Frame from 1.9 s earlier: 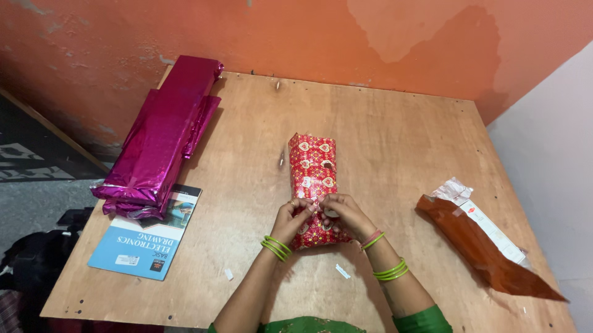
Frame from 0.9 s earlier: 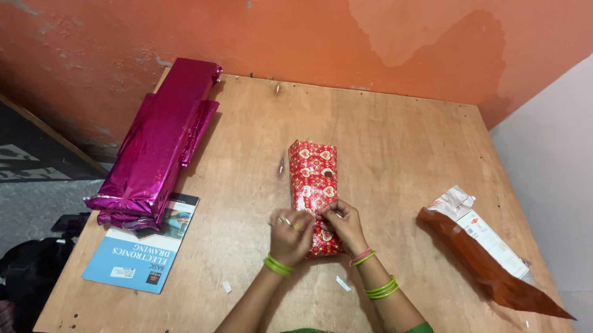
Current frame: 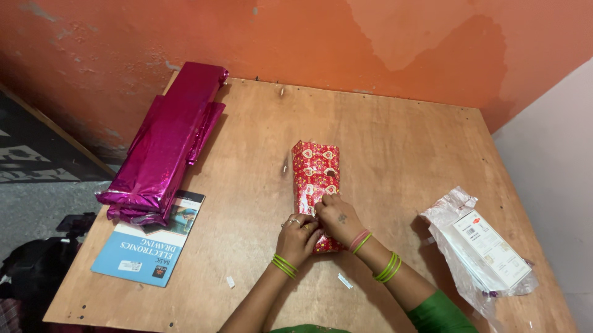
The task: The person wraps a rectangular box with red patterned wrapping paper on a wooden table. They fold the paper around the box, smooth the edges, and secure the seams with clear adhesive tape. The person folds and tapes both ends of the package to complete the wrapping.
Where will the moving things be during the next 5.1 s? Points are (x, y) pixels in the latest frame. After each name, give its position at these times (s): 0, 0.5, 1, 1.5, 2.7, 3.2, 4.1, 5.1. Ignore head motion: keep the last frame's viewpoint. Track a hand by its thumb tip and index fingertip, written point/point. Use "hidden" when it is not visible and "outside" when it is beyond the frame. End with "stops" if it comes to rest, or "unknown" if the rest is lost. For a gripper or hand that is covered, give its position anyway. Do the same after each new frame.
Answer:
small silvery razor blade: (345, 281) (345, 281) (345, 281) (345, 281) (343, 290) (340, 295) (376, 327) (341, 232)
left hand: (320, 231)/(318, 225) (320, 231)/(314, 208) (319, 233)/(321, 213) (312, 225)/(318, 214) (310, 233)/(309, 222) (329, 297)/(331, 289) (306, 257)/(308, 254) (308, 238)/(303, 229)
right hand: (322, 219)/(321, 212) (323, 221)/(319, 214) (324, 233)/(324, 217) (322, 249)/(319, 217) (344, 309)/(347, 297) (341, 329)/(342, 304) (390, 330)/(387, 327) (346, 236)/(343, 229)

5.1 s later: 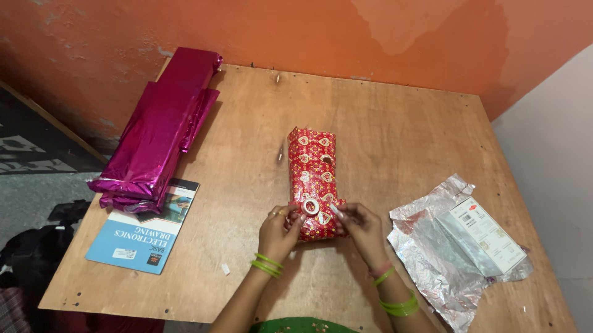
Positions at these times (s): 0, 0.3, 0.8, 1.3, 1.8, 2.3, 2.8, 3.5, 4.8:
small roll of clear tape: (311, 206) (311, 201) (316, 209) (313, 228) (310, 227) (314, 220) (302, 216) (307, 253) (282, 271)
small silvery razor blade: (335, 211) (327, 195) (321, 197) (319, 199) (318, 211) (320, 215) (329, 207) (335, 272) (335, 272)
left hand: (302, 217)/(297, 208) (308, 202)/(300, 197) (317, 219)/(313, 202) (316, 232)/(314, 220) (313, 226)/(310, 219) (317, 223)/(312, 212) (311, 214)/(307, 210) (315, 257)/(316, 246) (282, 255)/(273, 243)
right hand: (341, 215)/(338, 208) (329, 199)/(327, 194) (324, 200)/(323, 196) (323, 202)/(322, 198) (324, 211)/(321, 205) (323, 211)/(322, 206) (336, 211)/(334, 207) (344, 241)/(324, 250) (335, 252)/(334, 244)

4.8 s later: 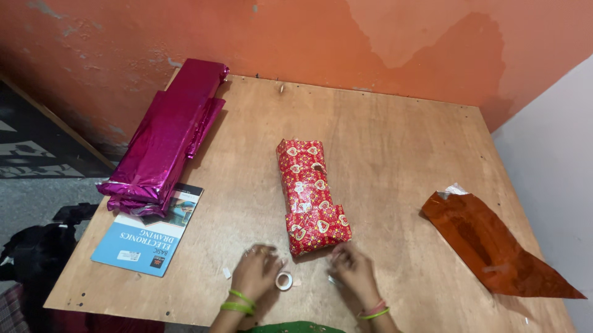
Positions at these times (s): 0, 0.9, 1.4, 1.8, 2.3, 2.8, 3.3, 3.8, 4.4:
box wrapped in red patterned paper: (309, 196) (320, 197) (333, 206) (326, 210) (324, 215) (320, 216) (321, 226) stops
left hand: (281, 261)/(273, 250) (303, 197)/(296, 182) (312, 198)/(312, 176) (313, 195)/(315, 182) (312, 194)/(314, 180) (304, 198)/(308, 184) (311, 194)/(312, 191) (309, 187)/(303, 192) (292, 201)/(306, 183)
right hand: (334, 258)/(333, 250) (338, 201)/(340, 184) (373, 188)/(359, 176) (350, 192)/(348, 180) (346, 190)/(345, 179) (342, 201)/(344, 182) (343, 197)/(341, 192) (340, 212)/(336, 197) (339, 217)/(332, 210)

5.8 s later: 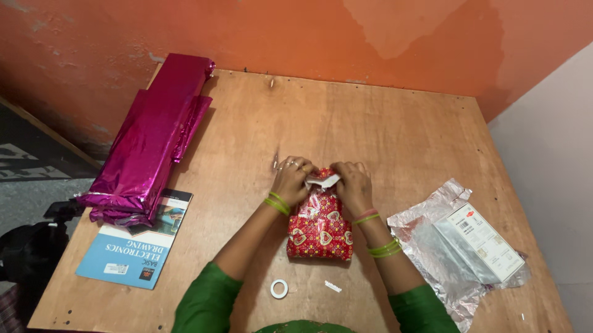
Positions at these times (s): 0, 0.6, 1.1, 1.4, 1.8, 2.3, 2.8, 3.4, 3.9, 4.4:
box wrapped in red patterned paper: (321, 216) (317, 223) (315, 227) (315, 228) (315, 227) (318, 225) stops
small roll of clear tape: (279, 289) (279, 289) (279, 289) (279, 289) (279, 289) (279, 289) (276, 298) (326, 258) (335, 205) (325, 204)
left hand: (313, 184)/(316, 172) (301, 203)/(303, 200) (297, 208)/(299, 203) (302, 214)/(306, 201) (310, 230)/(303, 215) (309, 230)/(306, 212) (309, 231)/(306, 211) (311, 232)/(308, 209) (313, 231)/(308, 209) (315, 227)/(302, 206)
right hand: (340, 179)/(333, 169) (326, 214)/(320, 199) (320, 220)/(320, 200) (320, 220)/(322, 209) (320, 219)/(323, 214) (297, 290)/(297, 281) (276, 297)/(276, 289) (328, 259)/(323, 246) (338, 199)/(334, 194) (324, 200)/(322, 192)

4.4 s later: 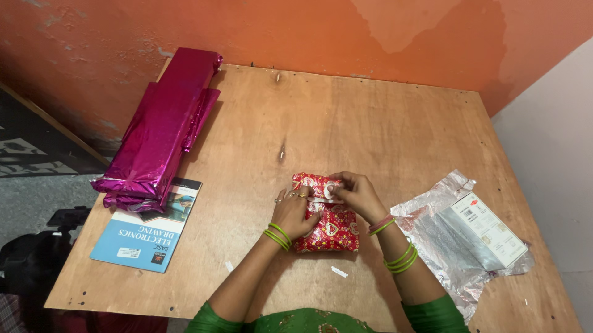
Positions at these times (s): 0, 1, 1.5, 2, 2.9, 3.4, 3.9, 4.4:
small roll of clear tape: (332, 191) (327, 189) (327, 191) (325, 188) (320, 187) stops
small silvery razor blade: (339, 272) (339, 272) (339, 272) (339, 272) (339, 272) (335, 275) (368, 329) (355, 285)
left hand: (322, 213)/(309, 193) (322, 209)/(318, 207) (322, 210)/(315, 202) (320, 210)/(316, 200) (317, 210)/(319, 206) (294, 193)/(297, 188) (278, 200)/(280, 195) (312, 181)/(310, 169)
right hand: (330, 187)/(328, 180) (323, 191)/(322, 183) (326, 194)/(327, 182) (322, 193)/(323, 181) (329, 197)/(330, 167) (336, 286)/(338, 273) outside/(371, 322) (380, 253)/(377, 247)

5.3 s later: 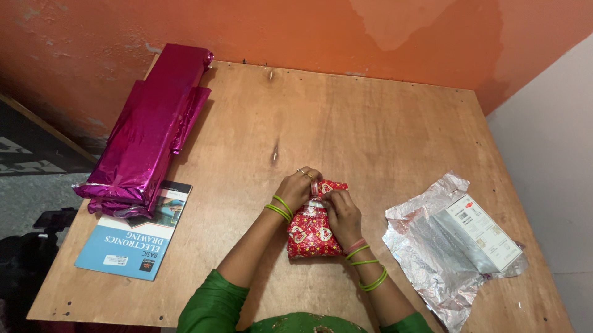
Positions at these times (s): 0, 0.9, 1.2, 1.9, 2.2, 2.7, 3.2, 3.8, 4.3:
small roll of clear tape: (315, 188) (314, 189) (313, 189) (305, 186) (301, 184) (323, 232) (305, 245) (289, 258) (304, 259)
small silvery razor blade: (325, 203) (319, 206) (318, 205) (325, 241) (329, 260) (337, 299) stops
left hand: (313, 186)/(319, 179) (311, 185)/(316, 179) (312, 192)/(313, 183) (312, 180)/(318, 175) (300, 182)/(305, 184) (323, 225)/(327, 230) (302, 241)/(308, 244) (290, 253)/(292, 257) (305, 255)/(307, 259)
right hand: (325, 201)/(326, 197) (327, 203)/(325, 193) (326, 201)/(324, 194) (328, 200)/(325, 190) (336, 250)/(335, 246) (339, 254)/(338, 236) (329, 249)/(326, 249) (303, 266)/(301, 253) (320, 268)/(320, 265)

